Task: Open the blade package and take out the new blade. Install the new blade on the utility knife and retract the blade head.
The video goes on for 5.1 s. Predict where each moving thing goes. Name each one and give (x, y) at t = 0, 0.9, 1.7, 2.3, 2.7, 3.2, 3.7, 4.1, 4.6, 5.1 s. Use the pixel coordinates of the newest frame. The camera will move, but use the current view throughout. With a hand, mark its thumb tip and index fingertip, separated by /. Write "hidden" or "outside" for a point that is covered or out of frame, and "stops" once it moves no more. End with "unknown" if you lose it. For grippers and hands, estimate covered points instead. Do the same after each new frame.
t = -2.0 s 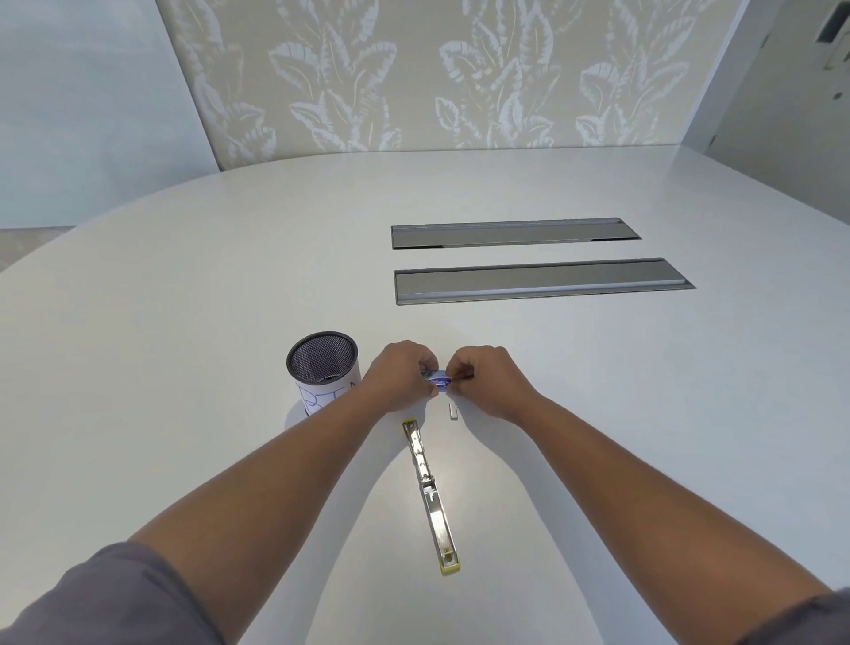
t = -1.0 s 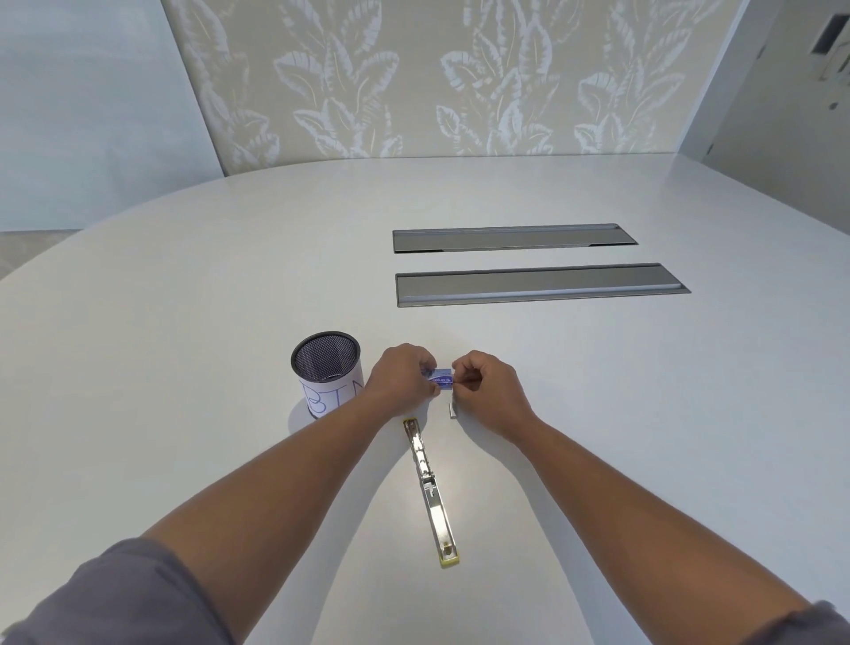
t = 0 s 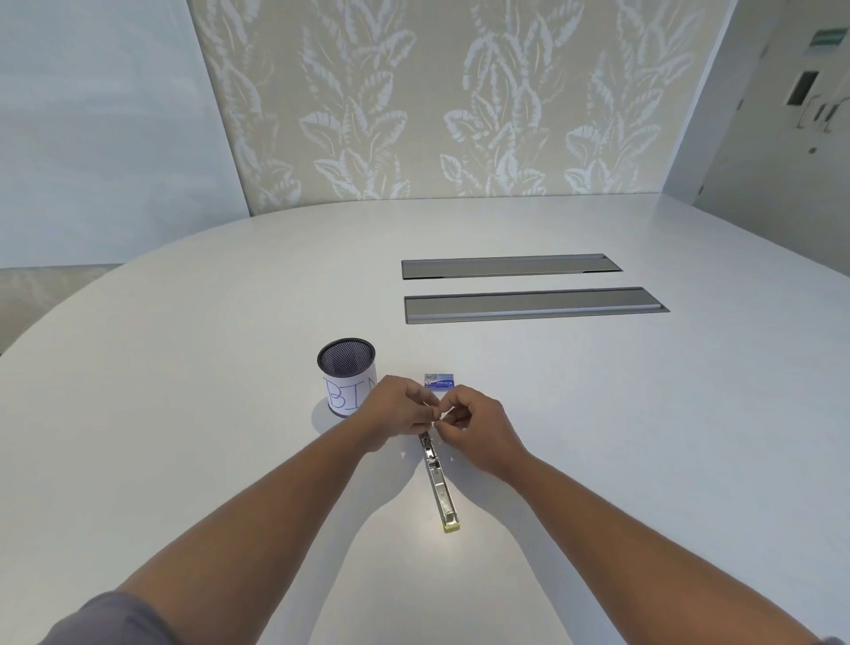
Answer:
small silver metal refill strip: (446, 412) hidden hidden (406, 410) hidden hidden hidden (406, 415) (406, 412) hidden
left hand: (439, 416)/(435, 411) (400, 420)/(420, 423) (402, 424)/(419, 426) (405, 414)/(410, 408) (424, 430)/(426, 423) (429, 435)/(430, 428) (426, 437)/(426, 430) (421, 439)/(420, 424) (416, 434)/(418, 422) (417, 425)/(417, 423)
right hand: (444, 427)/(442, 419) (418, 449)/(420, 429) (431, 448)/(426, 442) (428, 459)/(434, 451) (428, 460)/(436, 450) (427, 459)/(434, 451) (428, 459)/(435, 450) (428, 459)/(434, 450) (428, 461)/(434, 451) (434, 451)/(433, 440)

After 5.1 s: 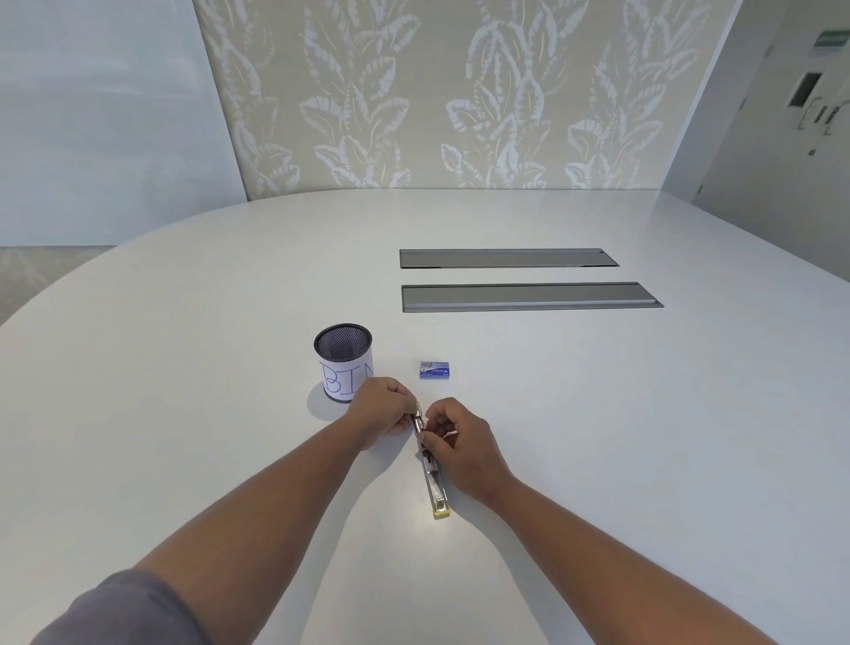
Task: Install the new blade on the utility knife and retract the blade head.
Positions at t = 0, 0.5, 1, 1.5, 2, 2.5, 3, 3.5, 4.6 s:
silver stapler-like tool with yellow tip: (429, 461) (427, 463) (428, 464) (427, 461) (424, 448) (421, 437) (421, 418) stops
right hand: (428, 436)/(427, 425) (428, 432)/(414, 419) (428, 430)/(423, 445) (420, 428)/(431, 389) (415, 483)/(423, 398) (427, 455)/(423, 413) (421, 431)/(432, 413) (422, 433)/(435, 435) (417, 416)/(426, 430)

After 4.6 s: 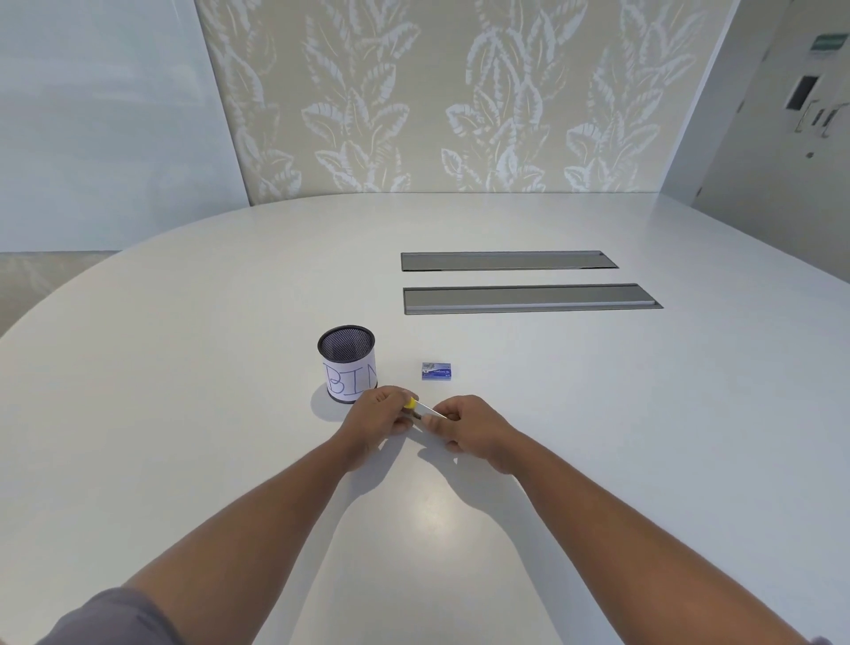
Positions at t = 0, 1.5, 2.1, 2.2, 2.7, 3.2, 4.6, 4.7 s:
left hand: (405, 401)/(417, 407) (414, 382)/(409, 414) (416, 381)/(407, 419) (416, 384)/(400, 418) (415, 385)/(399, 417) (414, 386)/(400, 415) (413, 428)/(418, 398) (413, 431)/(417, 402)
right hand: (420, 416)/(429, 430) (415, 427)/(446, 436) (416, 429)/(450, 439) (417, 429)/(451, 439) (417, 430)/(449, 441) (418, 429)/(452, 441) (445, 421)/(442, 411) (446, 425)/(442, 415)

